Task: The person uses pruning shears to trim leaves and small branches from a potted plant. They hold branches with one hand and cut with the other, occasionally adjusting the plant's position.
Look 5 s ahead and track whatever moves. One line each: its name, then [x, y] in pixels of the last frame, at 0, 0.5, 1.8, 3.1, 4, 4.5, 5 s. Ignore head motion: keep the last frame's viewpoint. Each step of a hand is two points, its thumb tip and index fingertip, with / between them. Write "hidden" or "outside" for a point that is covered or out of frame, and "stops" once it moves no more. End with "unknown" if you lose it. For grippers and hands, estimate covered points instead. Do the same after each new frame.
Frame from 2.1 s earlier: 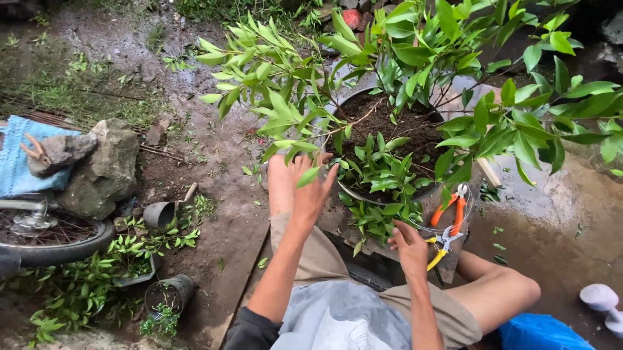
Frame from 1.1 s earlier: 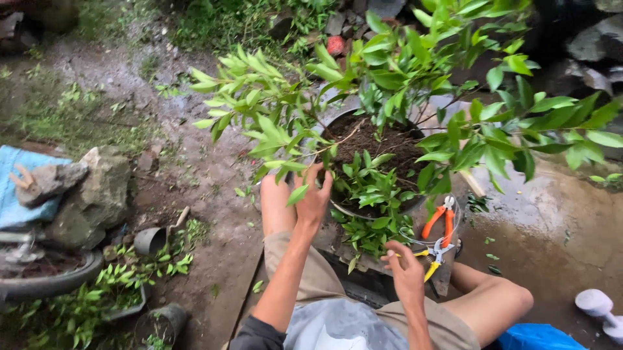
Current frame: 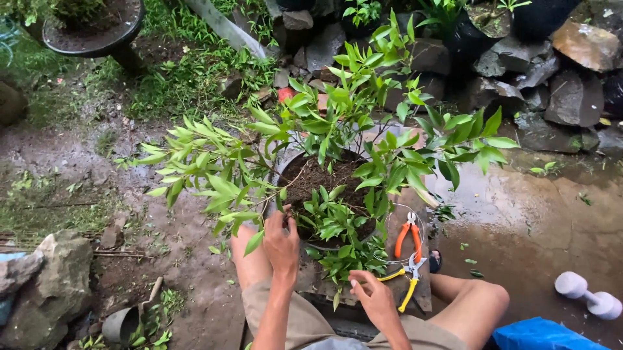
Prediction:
left hand: [291, 218]/[286, 211] [293, 222]/[292, 210] [303, 231]/[305, 214] [309, 234]/[310, 228] [308, 237]/[310, 230] [315, 228]/[306, 210] [314, 221]/[315, 210]
right hand: [353, 282]/[350, 274] [317, 258]/[316, 237] [309, 236]/[314, 226] [314, 240]/[313, 222] [329, 249]/[332, 238] [355, 280]/[354, 272] [355, 267]/[354, 264]

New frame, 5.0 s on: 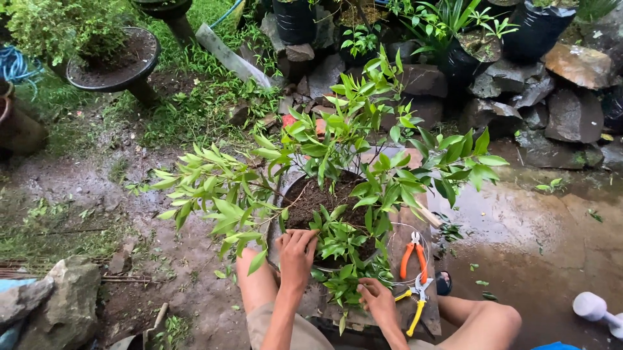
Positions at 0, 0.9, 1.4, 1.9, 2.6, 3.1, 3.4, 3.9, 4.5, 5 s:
left hand: [316, 241]/[317, 230] [302, 228]/[304, 220] [311, 242]/[317, 249] [316, 255]/[321, 248] [323, 255]/[323, 247] [311, 254]/[312, 248] [321, 251]/[312, 231] [321, 246]/[317, 237] [306, 240]/[302, 229] [306, 243]/[303, 233]
right hand: [359, 287]/[357, 284] [368, 292]/[365, 283] [328, 261]/[330, 269] [329, 253]/[329, 254] [333, 257]/[340, 243] [349, 267]/[354, 258] [356, 281]/[355, 275] [385, 289]/[383, 286] [361, 283]/[368, 271] [354, 278]/[360, 275]

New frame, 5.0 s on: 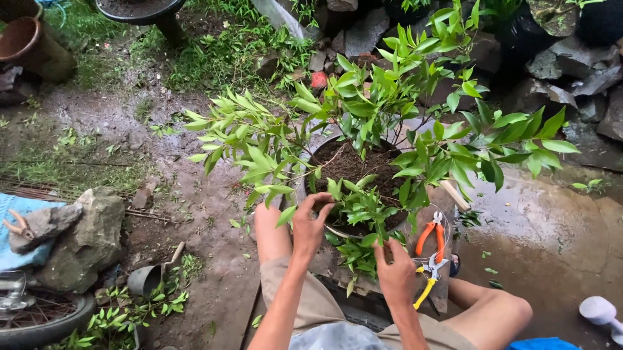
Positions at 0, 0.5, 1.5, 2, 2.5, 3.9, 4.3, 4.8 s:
small light-green leafy sprig: [334, 190] [334, 190] [334, 190] [334, 190] [334, 190] [330, 211] [356, 246] hidden
left hand: [331, 207]/[330, 196] [342, 220]/[336, 212] [341, 236]/[340, 225] [366, 252]/[364, 247] [344, 233]/[345, 230] [327, 229]/[325, 228] [347, 262]/[344, 261] [343, 195]/[345, 182]
right hand: [374, 248]/[380, 247] [352, 217]/[345, 225] [389, 257]/[389, 257] [381, 250]/[383, 244] [381, 251]/[381, 247] [366, 256]/[363, 250] [356, 256]/[356, 251] [382, 259]/[391, 246]

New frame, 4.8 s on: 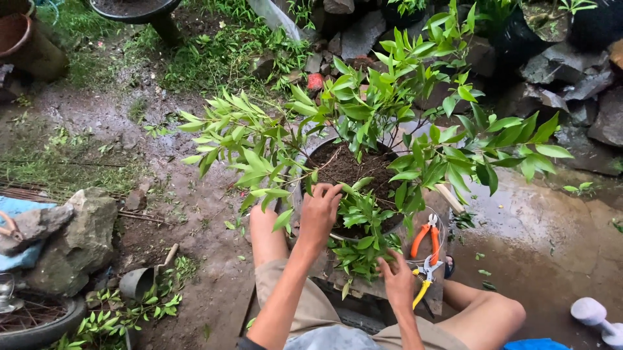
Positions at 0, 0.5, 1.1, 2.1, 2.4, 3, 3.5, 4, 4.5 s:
single green leaf: hidden hidden [332, 177] [373, 267] [391, 263] hidden hidden hidden hidden
left hand: [340, 197]/[341, 185] [348, 197]/[343, 187] [327, 199]/[327, 191] [347, 260]/[346, 247] [319, 220]/[313, 210] [320, 212]/[318, 208] [310, 218]/[309, 214] [348, 256]/[348, 252] [340, 209]/[334, 194]
right hand: [378, 262]/[387, 249] [378, 261]/[390, 242] [378, 264]/[381, 251] [363, 271]/[364, 261] [392, 266]/[394, 259] [374, 258]/[381, 250] [371, 264]/[372, 255] [362, 266]/[364, 261] [386, 269]/[388, 263]

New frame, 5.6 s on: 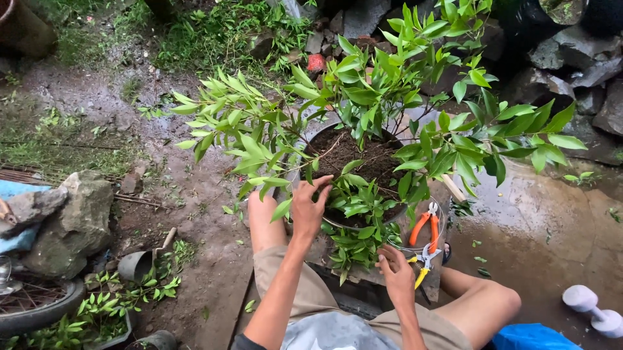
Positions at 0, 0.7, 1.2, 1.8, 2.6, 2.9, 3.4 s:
sprig with long pale leaves: [350, 172] [345, 168] [329, 176] [344, 231] hidden hidden hidden
left hand: [330, 188]/[329, 175] [331, 186]/[329, 172] [307, 184]/[306, 179] [324, 237]/[320, 232] [323, 234]/[319, 234] [328, 244]/[329, 243] [351, 246]/[350, 245]
right hand: [381, 257]/[383, 246] [379, 257]/[381, 245] [375, 258]/[376, 245] [336, 253]/[333, 248] [356, 257]/[357, 247] [379, 270]/[383, 261] [387, 243]/[388, 238]

